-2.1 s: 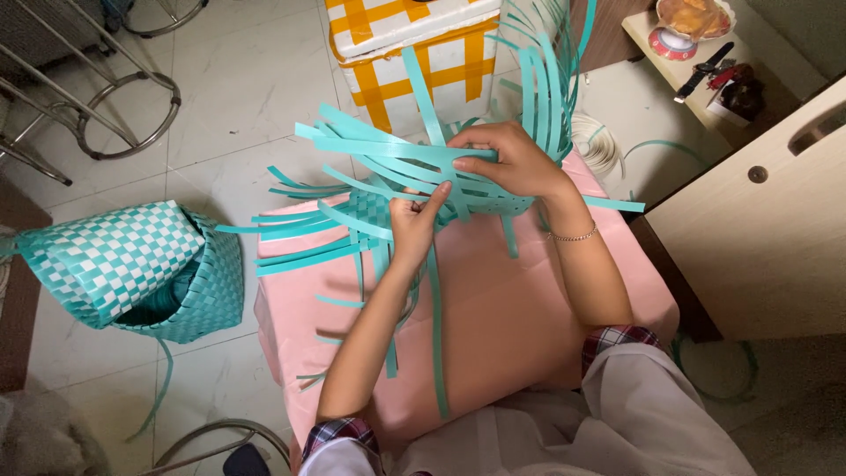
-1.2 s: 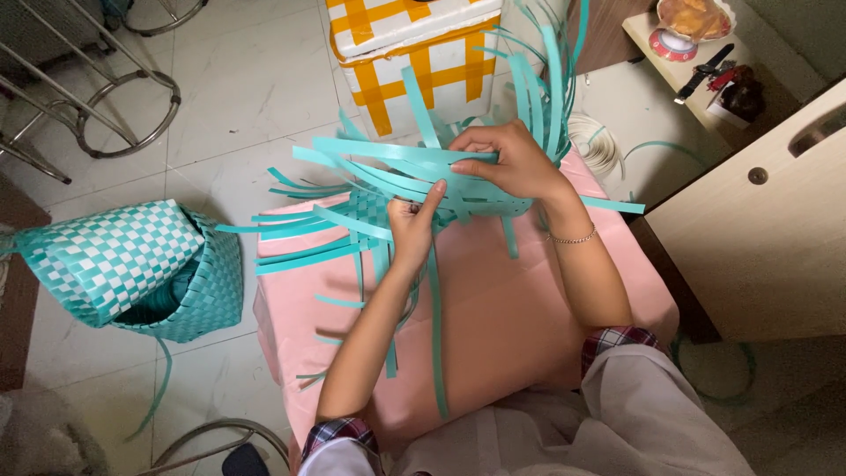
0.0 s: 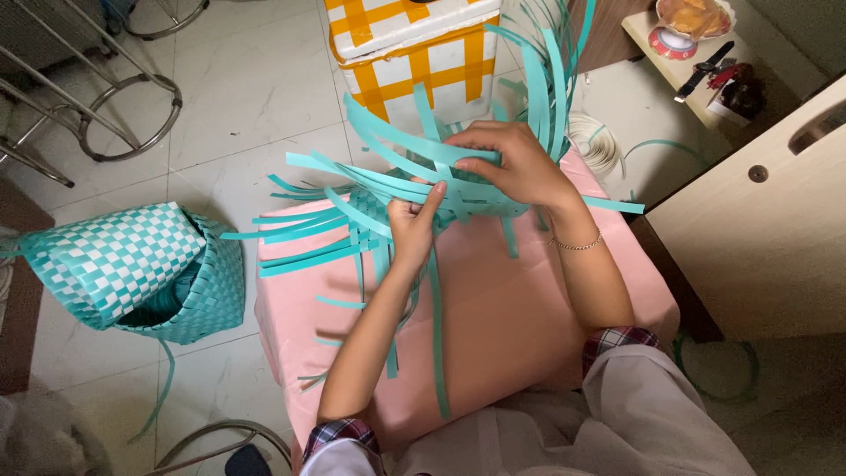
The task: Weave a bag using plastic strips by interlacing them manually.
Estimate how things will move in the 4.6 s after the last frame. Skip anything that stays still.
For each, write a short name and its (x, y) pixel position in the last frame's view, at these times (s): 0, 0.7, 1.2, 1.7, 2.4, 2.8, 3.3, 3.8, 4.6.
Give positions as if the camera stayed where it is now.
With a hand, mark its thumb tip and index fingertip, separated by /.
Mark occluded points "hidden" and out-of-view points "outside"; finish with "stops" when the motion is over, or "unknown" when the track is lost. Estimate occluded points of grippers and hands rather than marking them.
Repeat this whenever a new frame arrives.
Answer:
left hand: (442, 182)/(428, 211) (449, 189)/(447, 199) (442, 182)/(424, 168) (437, 179)/(414, 171) (418, 180)/(400, 183) (435, 187)/(424, 185) (428, 183)/(413, 190) (431, 181)/(428, 189) (460, 200)/(454, 217)
right hand: (455, 160)/(442, 145) (460, 147)/(459, 136) (456, 155)/(448, 145) (463, 174)/(461, 189) (485, 115)/(533, 44) (469, 133)/(507, 50) (465, 137)/(464, 127) (447, 165)/(458, 145) (459, 185)/(462, 167)

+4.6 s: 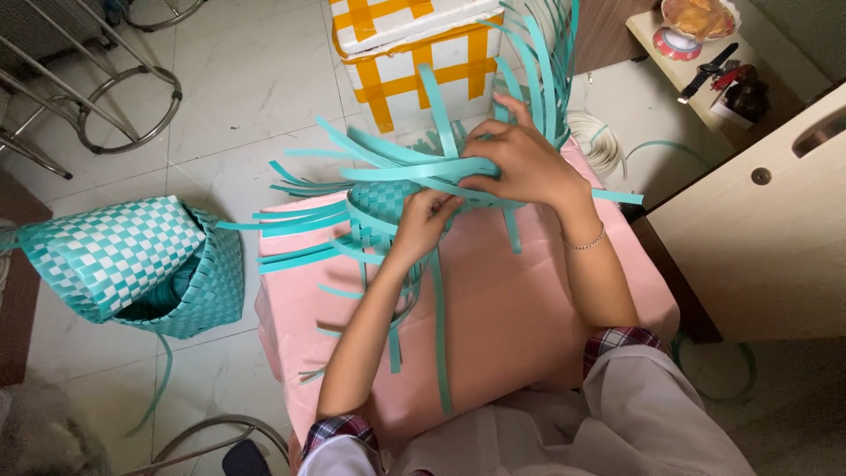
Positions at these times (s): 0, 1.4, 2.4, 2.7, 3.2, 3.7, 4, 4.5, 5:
partly woven teal plastic strip bag: (440, 181) (441, 196) (450, 185) (452, 184) (457, 215) (453, 215) (449, 207) stops
left hand: (463, 198)/(456, 215) (423, 208)/(413, 208) (434, 209)/(433, 197) (427, 223)/(430, 223) (432, 291)/(447, 283) (417, 248)/(430, 256) (457, 211)/(441, 187) (413, 183)/(400, 161) (448, 203)/(443, 199)
right hand: (462, 182)/(465, 164) (453, 195)/(458, 171) (484, 169)/(495, 143) (498, 156)/(514, 114) (519, 182)/(544, 143) (502, 184)/(509, 156) (478, 197)/(482, 159) (477, 205)/(482, 175) (478, 186)/(494, 161)

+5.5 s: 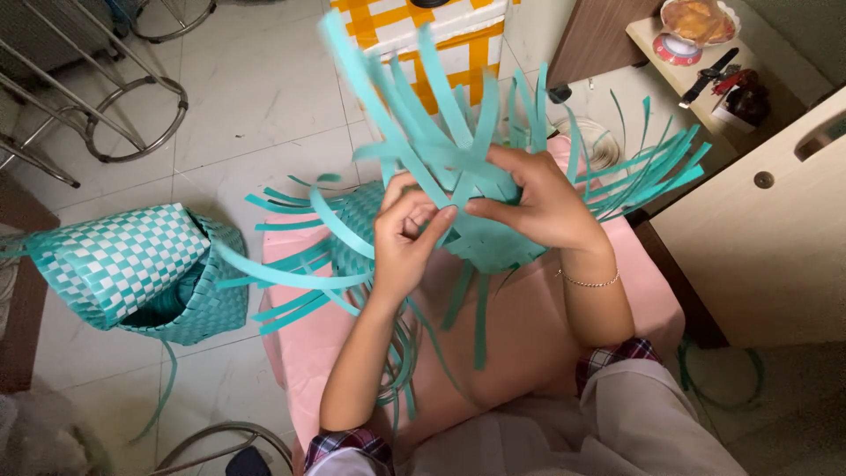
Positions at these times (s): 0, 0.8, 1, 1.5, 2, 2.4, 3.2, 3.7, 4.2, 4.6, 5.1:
left hand: (444, 209)/(441, 208) (423, 209)/(410, 193) (431, 206)/(426, 194) (439, 217)/(427, 210) (435, 213)/(415, 220) (404, 193)/(422, 207) (431, 207)/(420, 213) (425, 202)/(421, 211) (411, 196)/(413, 215) (425, 202)/(418, 216) (427, 205)/(415, 194)
right hand: (467, 199)/(468, 169) (461, 223)/(475, 208) (459, 212)/(474, 204) (463, 192)/(484, 191) (456, 204)/(455, 190) (471, 196)/(471, 183) (452, 202)/(445, 191) (455, 195)/(449, 190) (451, 199)/(448, 198) (462, 193)/(457, 196) (458, 190)/(455, 190)

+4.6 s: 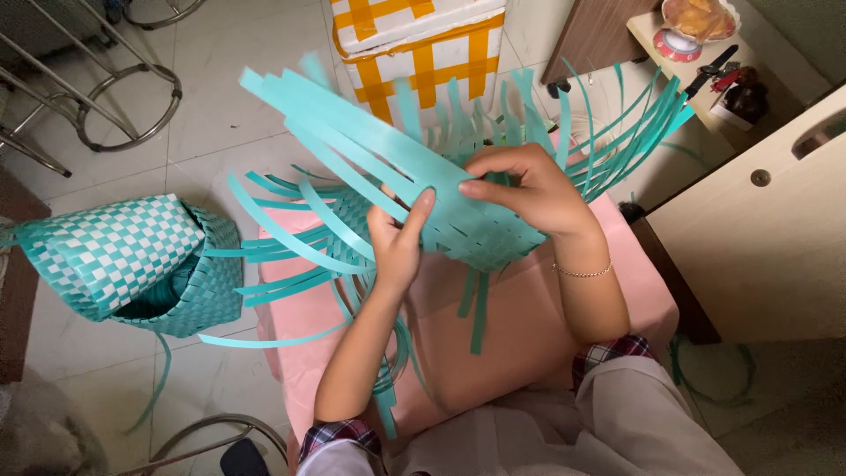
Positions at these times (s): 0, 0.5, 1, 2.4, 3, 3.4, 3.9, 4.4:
partly woven teal plastic strip bag: (447, 212) (449, 210) (450, 210) (453, 207) (452, 203) stops
left hand: (427, 195)/(420, 208) (429, 198)/(417, 186) (430, 214)/(417, 207) (437, 194)/(429, 179) (445, 206)/(428, 172) (456, 225)/(452, 202) (457, 216)/(454, 205) (453, 212)/(448, 200)
right hand: (465, 186)/(460, 189) (461, 182)/(458, 182) (469, 167)/(460, 156) (470, 174)/(459, 173) (476, 168)/(479, 159) (494, 143)/(495, 136) (478, 170)/(485, 135) (465, 194)/(462, 129)

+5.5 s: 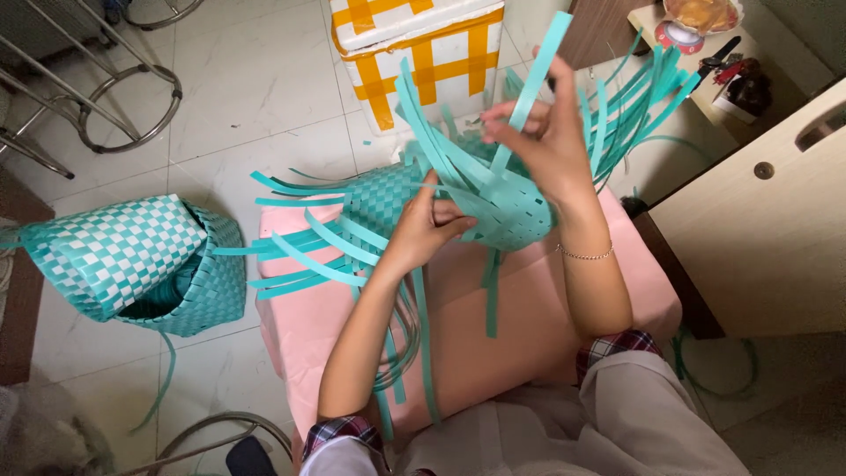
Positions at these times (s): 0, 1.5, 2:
left hand: (473, 223)/(433, 158) (407, 201)/(372, 134) (465, 202)/(470, 192)
right hand: (486, 125)/(531, 56) (570, 102)/(593, 94) (565, 102)/(587, 98)

